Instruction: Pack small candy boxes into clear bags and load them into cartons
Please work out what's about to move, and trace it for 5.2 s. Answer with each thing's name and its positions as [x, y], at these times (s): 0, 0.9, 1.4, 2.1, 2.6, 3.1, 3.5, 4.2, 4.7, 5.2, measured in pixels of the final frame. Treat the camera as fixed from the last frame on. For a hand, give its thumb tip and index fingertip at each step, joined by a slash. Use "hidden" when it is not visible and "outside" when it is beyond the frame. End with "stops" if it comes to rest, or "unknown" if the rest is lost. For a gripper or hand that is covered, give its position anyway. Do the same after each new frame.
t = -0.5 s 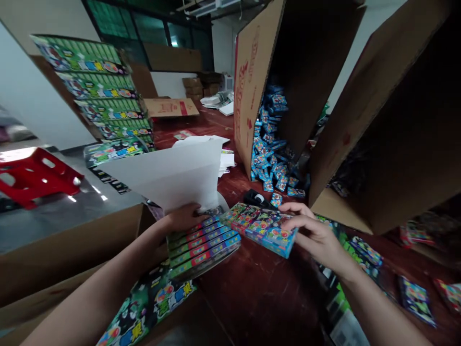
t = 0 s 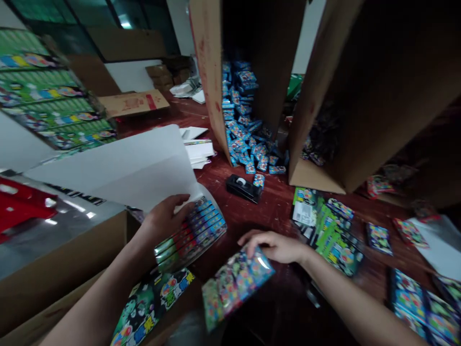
clear candy bag with green printed card: [236, 284] [257, 228] stops
clear candy bag with green printed card: hidden [331, 265] [331, 254] [353, 270] [336, 265] [335, 244] [338, 244] [327, 284] [331, 282] [337, 292]
small blue candy box: [411, 325] [411, 325] [411, 325] [411, 325] [411, 325] [411, 325] [411, 325] [392, 308] [395, 325] [397, 335]
small purple candy box: hidden hidden hidden outside outside outside outside [443, 342] outside outside
left hand: [187, 203]/[184, 198] [354, 272]/[333, 226] [340, 240]/[339, 232] [356, 262]/[347, 256] [322, 243]/[312, 238] [324, 256]/[313, 223] [325, 255]/[362, 259] [332, 313]/[349, 279] [345, 315]/[358, 275] [351, 327]/[373, 295]
right hand: [256, 251]/[246, 258] [345, 233]/[342, 230] [352, 240]/[352, 230] [385, 261]/[373, 253] [348, 256]/[340, 252] [436, 345]/[431, 297] outside/[436, 311] outside/[403, 292] outside/[413, 320] outside/[429, 325]

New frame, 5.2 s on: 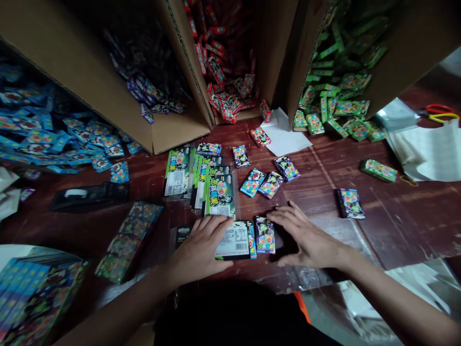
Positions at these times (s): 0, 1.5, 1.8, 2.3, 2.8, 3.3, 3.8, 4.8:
clear candy bag with green printed card: [215, 240] [220, 215] [220, 215] [220, 215] [220, 215] [220, 215] [217, 218] [230, 235]
small red candy box: [260, 136] [257, 135] [264, 151] [286, 249] [298, 240] [298, 236] [296, 233] hidden
small green candy box: hidden [337, 118] [327, 181] [320, 225] [334, 237] [325, 244] [319, 245] [274, 241]
left hand: [228, 259]/[235, 222] [264, 141]/[256, 118] [273, 162]/[276, 126] [296, 264]/[290, 231] [308, 265]/[311, 220] [307, 254]/[317, 213] [276, 257]/[283, 199] [245, 254]/[259, 220]
right hand: [275, 268]/[263, 217] [334, 124]/[336, 118] [333, 181]/[336, 161] [320, 242]/[320, 206] [335, 247]/[342, 232] [319, 264]/[320, 217] [306, 250]/[310, 216] [286, 260]/[271, 225]

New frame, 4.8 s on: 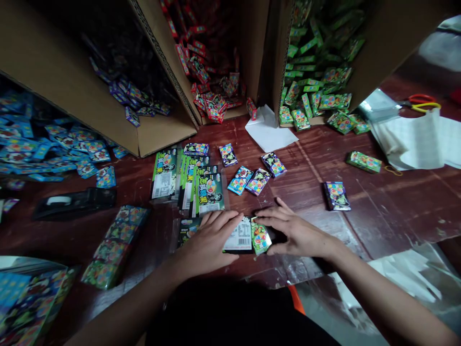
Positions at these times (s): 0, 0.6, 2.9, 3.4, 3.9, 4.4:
clear candy bag with green printed card: [220, 235] [227, 222] hidden [228, 259] stops
small green candy box: [261, 237] [240, 200] hidden hidden hidden hidden
white sheet of label stickers: hidden hidden [408, 127] [429, 135] [278, 207] [278, 246]
left hand: [233, 253]/[245, 217] [238, 230]/[213, 193] unknown
right hand: [273, 256]/[257, 221] [248, 224]/[247, 197] [385, 141]/[403, 137] [438, 142]/[441, 156] [296, 223]/[310, 192] [300, 221]/[300, 216]

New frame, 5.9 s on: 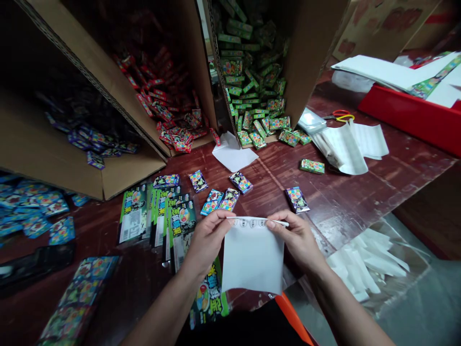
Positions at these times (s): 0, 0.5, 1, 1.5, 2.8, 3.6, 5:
clear candy bag with green printed card: [209, 291] [209, 291] [209, 291] [209, 291] [190, 297] [180, 301] [171, 333]
white sheet of label stickers: [253, 256] [252, 250] [246, 251] [250, 254] [244, 261] stops
left hand: [236, 217]/[235, 220] [235, 216]/[234, 218] [234, 215]/[231, 219] [241, 215]/[239, 219] [169, 271]/[171, 254] [158, 306]/[145, 269] [148, 290]/[156, 285]
right hand: [270, 223]/[269, 223] [273, 218]/[273, 221] [281, 214]/[276, 217] [275, 213]/[274, 193] [174, 262]/[146, 239] [183, 267]/[193, 220] [169, 275]/[185, 221]

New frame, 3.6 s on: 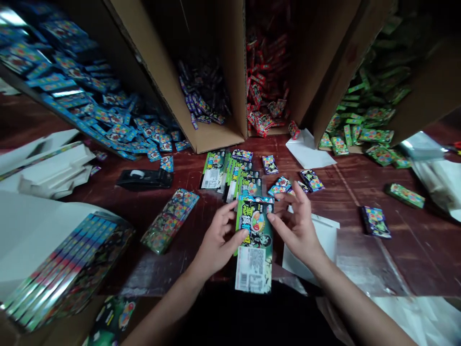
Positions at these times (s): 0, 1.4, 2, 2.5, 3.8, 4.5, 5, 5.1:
clear candy bag with green printed card: [254, 244] [257, 257] [259, 257] [233, 251] [126, 240] [163, 211] [160, 221] [160, 221]
clear candy bag with green printed card: hidden hidden hidden hidden [245, 213] [243, 206] [240, 225] [241, 231]
left hand: [245, 237]/[236, 207] [248, 220]/[250, 221] [251, 227]/[253, 222] [222, 226]/[221, 209] [147, 248]/[104, 225] [179, 216]/[156, 202] [238, 208]/[229, 192] [237, 210]/[237, 207]
right hand: [273, 218]/[292, 186] [269, 218]/[277, 185] [263, 226]/[259, 213] [231, 213]/[226, 214] [172, 206]/[167, 205] [226, 205]/[222, 185] [232, 271]/[229, 228] [238, 245]/[232, 223]

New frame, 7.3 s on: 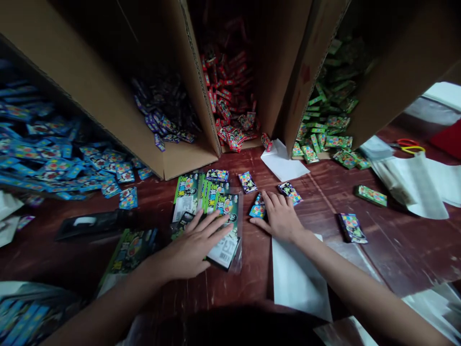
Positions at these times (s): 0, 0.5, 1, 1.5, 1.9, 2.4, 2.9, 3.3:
clear candy bag with green printed card: [209, 240] [195, 269] [194, 276] [197, 280] [199, 266] [198, 268] [204, 261] [215, 242]
small blue candy box: [259, 207] [234, 242] [230, 256] [233, 265] [230, 249] [231, 255] hidden hidden
small purple candy box: [274, 204] [246, 239] [248, 250] [243, 262] [241, 237] [248, 262] [237, 245] hidden
left hand: [206, 258]/[232, 229] [207, 282]/[205, 239] [205, 289]/[207, 246] [207, 295]/[216, 250] [211, 279]/[211, 240] [206, 286]/[212, 239] [215, 273]/[215, 232] [226, 205]/[233, 185]
right hand: [251, 219]/[262, 192] [234, 272]/[229, 222] [248, 287]/[228, 232] [250, 282]/[231, 250] [245, 252]/[235, 225] [258, 284]/[233, 250] [241, 279]/[235, 241] [312, 192]/[318, 172]

